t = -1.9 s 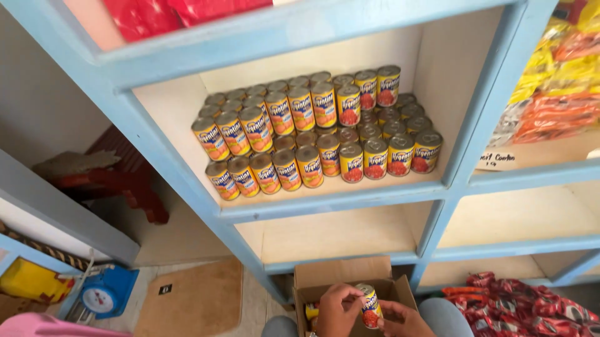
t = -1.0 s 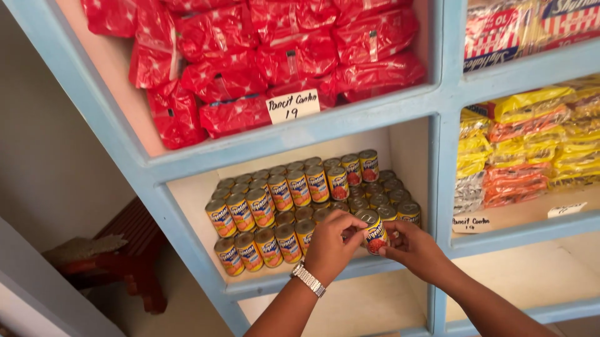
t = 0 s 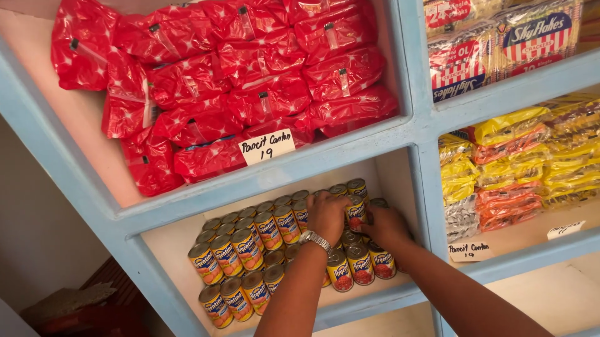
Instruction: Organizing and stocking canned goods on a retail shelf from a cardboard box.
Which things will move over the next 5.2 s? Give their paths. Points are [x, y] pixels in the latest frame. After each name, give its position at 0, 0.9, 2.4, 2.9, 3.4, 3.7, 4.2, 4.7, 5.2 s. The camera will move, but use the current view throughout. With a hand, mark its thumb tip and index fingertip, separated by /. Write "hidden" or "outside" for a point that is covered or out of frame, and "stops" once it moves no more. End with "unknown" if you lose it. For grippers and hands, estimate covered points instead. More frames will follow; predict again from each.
left hand: [343, 207]/[350, 205] [336, 217]/[348, 201] outside outside outside outside outside outside outside
right hand: [358, 229]/[364, 214] [355, 231]/[361, 207] outside outside outside outside outside outside outside

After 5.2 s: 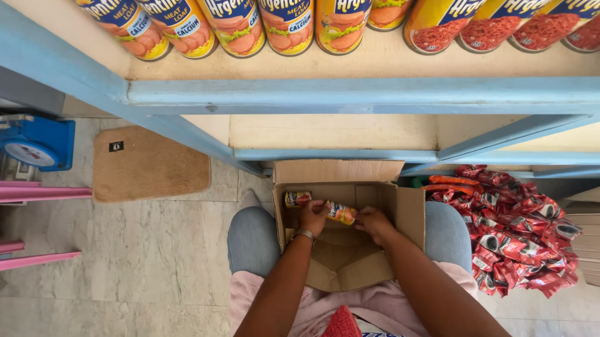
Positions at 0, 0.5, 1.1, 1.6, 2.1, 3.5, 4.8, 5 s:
yellow-orange meat loaf can: [341, 213] [344, 204] [349, 220] [366, 194] [448, 102] outside outside outside
left hand: [330, 204]/[324, 205] [325, 204]/[334, 194] [341, 219]/[340, 212] [357, 200]/[357, 192] [418, 100]/[424, 69] outside [328, 234]/[331, 223] [335, 241]/[330, 227]
right hand: [354, 214]/[357, 215] [357, 209]/[356, 201] [354, 224]/[350, 211] [364, 195]/[366, 174] [388, 116]/[408, 73] outside [375, 225]/[376, 206] [371, 227]/[368, 210]

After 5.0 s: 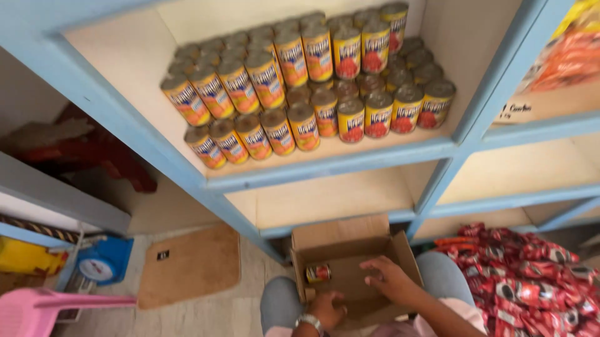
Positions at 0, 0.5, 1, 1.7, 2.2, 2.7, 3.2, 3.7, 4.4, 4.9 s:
yellow corned beef can with red picture: [318, 273] [317, 282] [311, 289] [348, 309] [353, 301] [349, 285] [351, 281] [351, 276] [371, 208] [384, 115]
left hand: [346, 310]/[341, 298] [331, 291]/[325, 289] [321, 296]/[309, 278] [338, 312]/[338, 303] [341, 295]/[336, 292] [342, 286]/[336, 284] [342, 281]/[337, 275] [348, 280]/[341, 275] [370, 227]/[362, 220] [404, 125]/[394, 119]
right hand: [367, 281]/[363, 266] [357, 297]/[356, 289] [356, 307]/[353, 298] [360, 315]/[354, 309] [362, 302]/[360, 307] [363, 288]/[363, 287] [362, 285]/[360, 280] [367, 280]/[362, 277] [383, 228]/[385, 207] [393, 145]/[404, 117]

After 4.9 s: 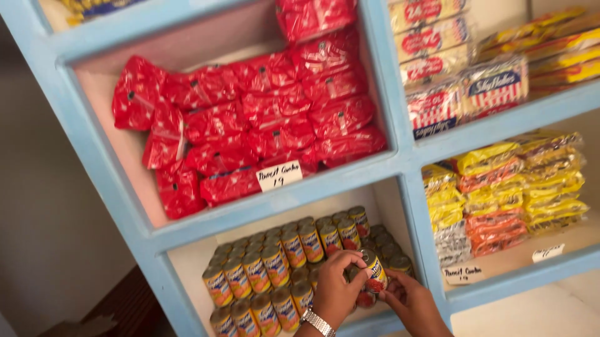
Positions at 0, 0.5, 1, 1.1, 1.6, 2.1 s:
yellow corned beef can with red picture: [372, 271] [368, 238] [367, 226] [367, 226] [366, 225] [365, 230]
left hand: [369, 271]/[361, 267] [371, 235]/[364, 232] [369, 221]/[365, 218] [370, 223]/[365, 219] [367, 221]/[362, 217] [368, 228]/[366, 221]
right hand: [382, 295]/[386, 272] [382, 268]/[379, 242] [380, 262]/[374, 233] [378, 262]/[374, 234] [377, 260]/[373, 233] [377, 267]/[374, 238]

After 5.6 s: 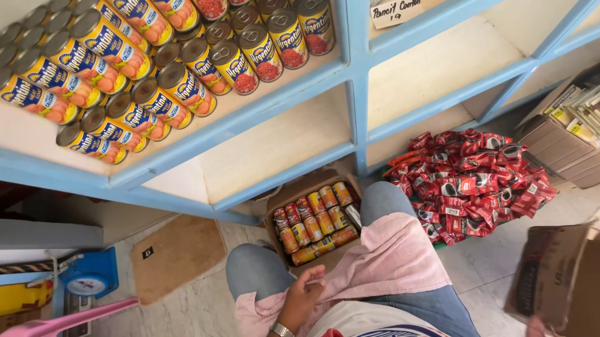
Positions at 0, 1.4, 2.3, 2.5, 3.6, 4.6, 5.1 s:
open brown cardboard box: [558, 279] [529, 273] stops
yellow-orange meat loaf can: [344, 236] [344, 236] [344, 236] [344, 236] [341, 248] [306, 250] [299, 241]
left hand: [324, 286]/[324, 270] [326, 261]/[324, 255] [336, 262]/[335, 255] [334, 262]/[333, 254] [331, 265]/[331, 257] [322, 259]/[319, 251] [314, 247]/[310, 244]
right hand: [552, 320]/[521, 319] [356, 237]/[353, 232] [362, 241]/[364, 242] [364, 248]/[365, 244] [357, 250]/[366, 245] [339, 245]/[342, 235] [335, 225]/[340, 231]

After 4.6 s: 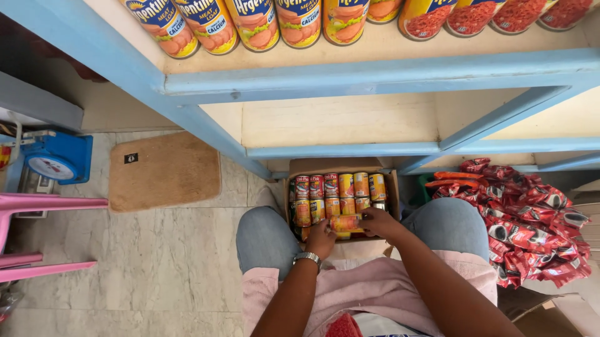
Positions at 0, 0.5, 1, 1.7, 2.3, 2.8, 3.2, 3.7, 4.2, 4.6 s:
yellow-orange meat loaf can: [346, 223] [351, 213] [350, 215] [355, 216] [360, 195] [382, 111] outside outside outside outside
left hand: [334, 231]/[331, 222] [337, 219]/[331, 214] [336, 221]/[334, 217] [350, 233]/[344, 217] [358, 218]/[349, 192] [383, 156]/[364, 110] [370, 28]/outside outside outside outside
right hand: [358, 224]/[361, 214] [365, 205]/[365, 211] [364, 218]/[368, 209] [368, 214]/[371, 196] [372, 210]/[373, 177] [390, 134]/[392, 108] [382, 12]/outside outside outside outside

